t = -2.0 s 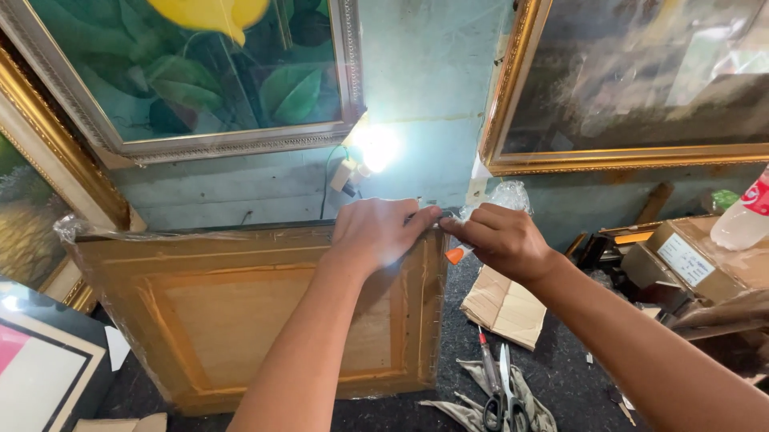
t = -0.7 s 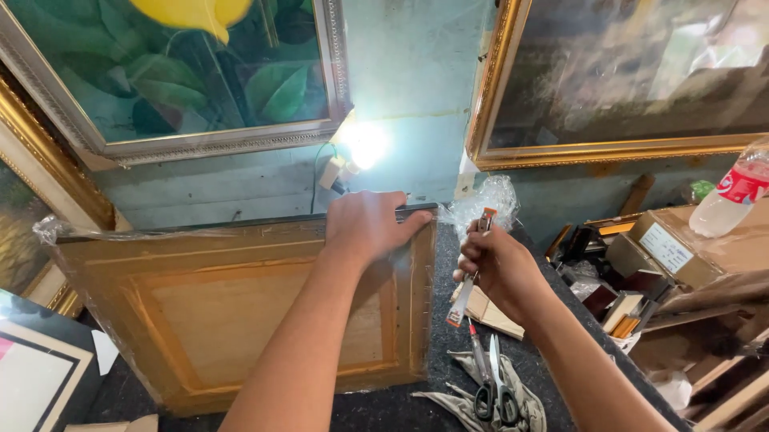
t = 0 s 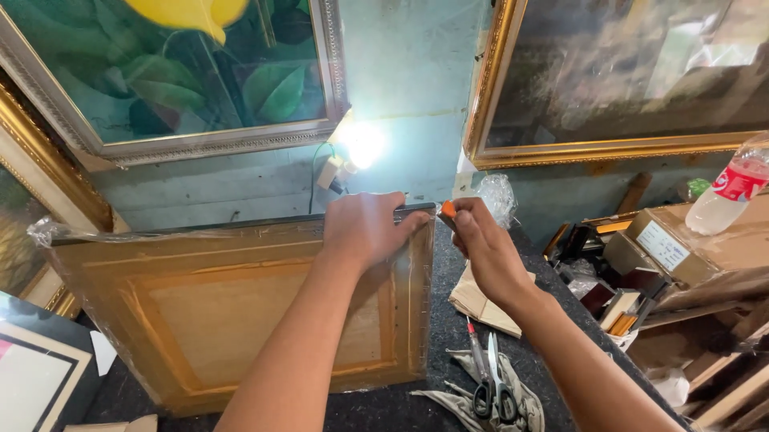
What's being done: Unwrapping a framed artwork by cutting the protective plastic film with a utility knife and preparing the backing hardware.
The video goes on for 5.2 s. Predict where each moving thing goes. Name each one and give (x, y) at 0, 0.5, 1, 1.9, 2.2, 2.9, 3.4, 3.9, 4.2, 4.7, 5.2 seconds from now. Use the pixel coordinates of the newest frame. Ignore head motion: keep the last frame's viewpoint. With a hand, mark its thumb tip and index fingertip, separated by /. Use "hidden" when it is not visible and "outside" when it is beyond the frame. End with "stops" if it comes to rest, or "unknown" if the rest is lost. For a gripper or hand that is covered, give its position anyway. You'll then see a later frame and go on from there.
orange and metal stapler-like hand tool: (459, 228) (462, 231) (473, 230) (460, 234) (481, 231) (465, 268) (459, 234) (463, 235) (466, 234) (453, 244) (467, 235)
left hand: (419, 214)/(400, 216) (420, 217)/(402, 213) (435, 214)/(400, 221) (429, 219)/(400, 230) (420, 217)/(395, 226) (416, 214)/(397, 220) (416, 228)/(397, 222) (423, 222)/(400, 220) (423, 222)/(400, 221) (428, 234)/(401, 220) (417, 218)/(398, 221)
right hand: (463, 216)/(447, 217) (446, 230)/(452, 224) (440, 227)/(440, 211) (443, 235)/(443, 215) (478, 219)/(469, 215) (467, 223)/(450, 230) (437, 235)/(449, 229) (435, 228)/(450, 203) (436, 229)/(442, 215) (429, 255)/(443, 225) (443, 229)/(453, 216)

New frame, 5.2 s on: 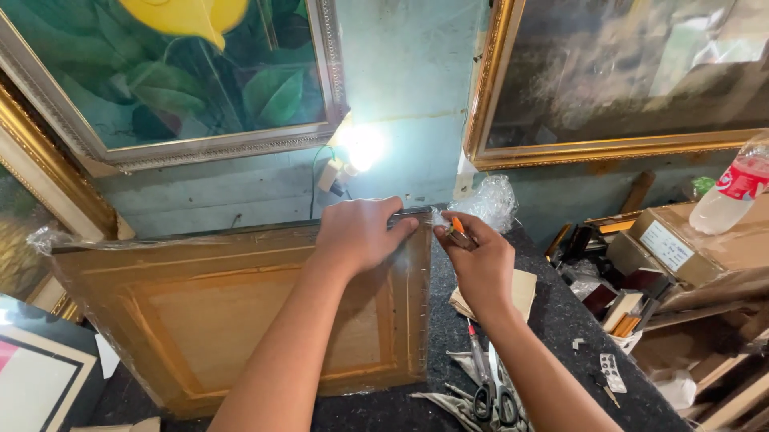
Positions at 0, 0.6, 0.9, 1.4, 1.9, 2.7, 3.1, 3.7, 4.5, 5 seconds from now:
plastic-wrapped picture frame with brown backing: (256, 317) (250, 320) (250, 320) (254, 319) (253, 317) (254, 317) (253, 318) (250, 320) (254, 329) (277, 348)
orange and metal stapler-like hand tool: (463, 238) (403, 289) (398, 298) (427, 275) (444, 270) (439, 229) (445, 233) (443, 228) (480, 283) (477, 321)
left hand: (412, 221)/(394, 224) (411, 209)/(397, 221) (412, 216)/(400, 222) (406, 220)/(395, 211) (402, 223)/(399, 205) (397, 227)/(399, 212) (412, 233)/(397, 216) (412, 227)/(395, 225) (382, 270)/(400, 202) (243, 310)/(217, 268)
right hand: (439, 233)/(448, 219) (406, 229)/(404, 241) (404, 231)/(402, 251) (436, 243)/(414, 230) (448, 219)/(422, 234) (418, 235)/(427, 225) (420, 230)/(431, 201) (420, 227)/(431, 207) (450, 265)/(446, 252) (447, 299)/(441, 295)

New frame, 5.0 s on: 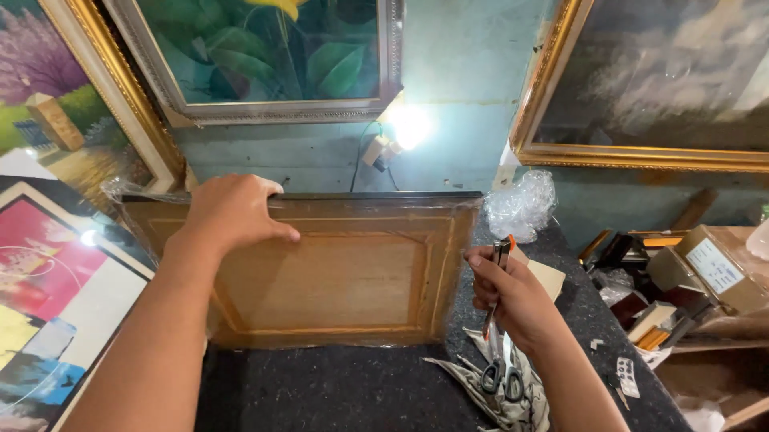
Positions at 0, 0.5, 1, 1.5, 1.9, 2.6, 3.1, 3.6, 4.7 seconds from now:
plastic-wrapped picture frame with brown backing: (318, 276) (410, 256) (406, 247) (405, 248) (404, 243) (393, 231) (391, 225) (392, 228) (393, 235)
orange and metal stapler-like hand tool: (496, 283) (449, 195) (443, 162) (436, 163) (418, 165) (381, 178) (382, 179) (382, 193) (406, 215)
left hand: (297, 237)/(278, 203) (413, 207)/(405, 194) (279, 227)/(273, 208) (269, 241)/(282, 222) (349, 236)/(341, 178) (326, 190)/(331, 176) (333, 185)/(339, 181) (336, 193)/(344, 181) (361, 176)/(349, 175)
right hand: (472, 259)/(466, 257) (430, 202)/(437, 189) (426, 163)/(434, 146) (422, 169)/(427, 143) (402, 170)/(411, 155) (377, 184)/(365, 164) (375, 175)/(368, 173) (382, 185)/(369, 179) (385, 212)/(396, 198)

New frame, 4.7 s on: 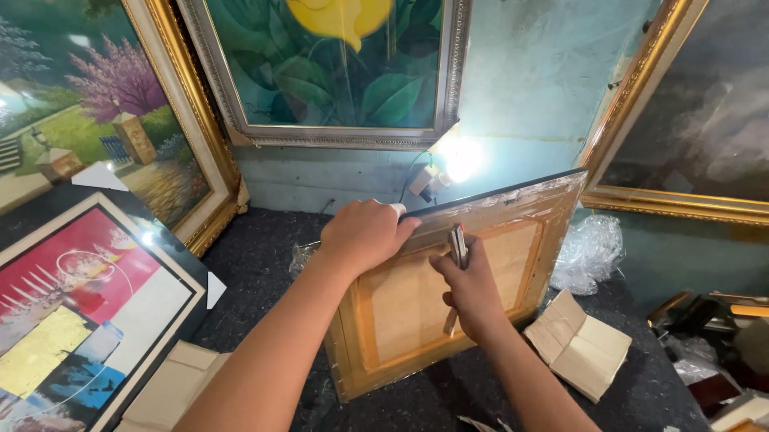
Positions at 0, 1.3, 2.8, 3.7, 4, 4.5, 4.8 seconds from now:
orange and metal stapler-like hand tool: (458, 266) (455, 238) (453, 227) (502, 266) (497, 295) (484, 290) (482, 215)
left hand: (413, 223)/(400, 217) (410, 228)/(406, 216) (430, 234)/(407, 224) (426, 250)/(421, 213) (450, 213)/(420, 218) (438, 214)/(416, 210) (435, 213)/(425, 210)
right hand: (435, 262)/(447, 245) (439, 240)/(438, 228) (438, 238)/(443, 209) (517, 240)/(494, 231) (522, 237)/(496, 267) (484, 231)/(471, 248) (477, 215)/(472, 222)

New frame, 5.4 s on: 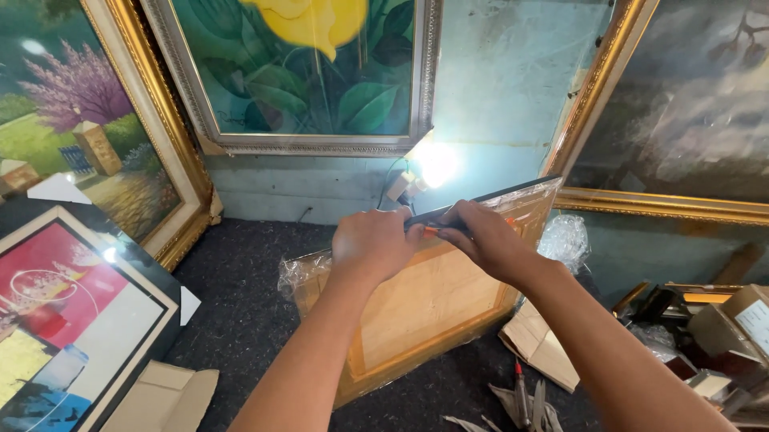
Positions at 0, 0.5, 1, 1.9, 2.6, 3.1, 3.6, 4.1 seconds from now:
plastic-wrapped picture frame with brown backing: (424, 292) (425, 290) (426, 290) (435, 310) (439, 315) (433, 309) (420, 314) (409, 313)
orange and metal stapler-like hand tool: (454, 226) (452, 221) (455, 222) (473, 252) (461, 244) (454, 238) (449, 245) (444, 242)
left hand: (415, 226)/(404, 219) (429, 229)/(402, 223) (434, 231)/(402, 224) (376, 296)/(385, 237) (320, 292)/(327, 282) (342, 267)/(344, 221) (348, 258)/(346, 271) (331, 268)/(338, 244)
right hand: (441, 235)/(447, 226) (441, 231)/(441, 211) (440, 229)/(443, 209) (426, 225)/(434, 219) (425, 220)/(442, 220) (414, 215)/(433, 216) (414, 219)/(432, 217) (422, 220)/(431, 231)

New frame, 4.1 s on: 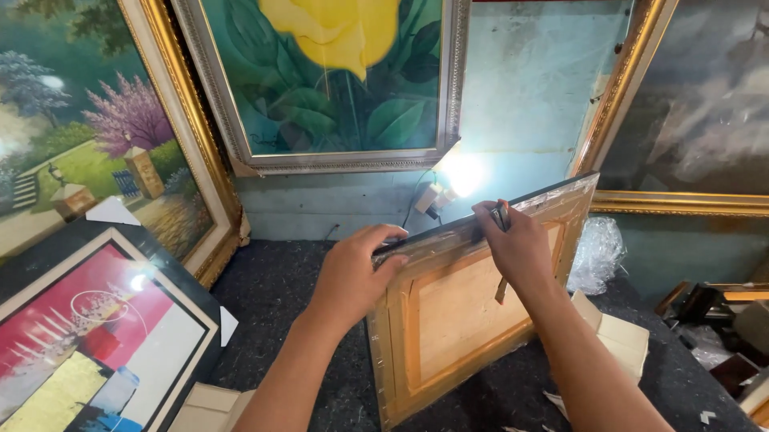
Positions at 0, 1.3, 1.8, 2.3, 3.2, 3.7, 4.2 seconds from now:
plastic-wrapped picture frame with brown backing: (478, 304) (460, 295) (460, 293) (461, 297) (467, 304) stops
orange and metal stapler-like hand tool: (502, 234) (444, 252) (430, 249) (444, 256) (460, 286) (456, 284) (444, 254)
left hand: (403, 259)/(407, 236) (399, 242)/(405, 243) (401, 223)/(382, 246) (403, 231)/(384, 230) (409, 242)/(393, 231) (407, 241)/(398, 232) (407, 246)/(400, 235)
right hand: (480, 213)/(486, 225) (431, 240)/(418, 239) (424, 246)/(405, 233) (418, 246)/(414, 234) (457, 248)/(440, 243) (439, 241)/(426, 235) (429, 254)/(432, 241)

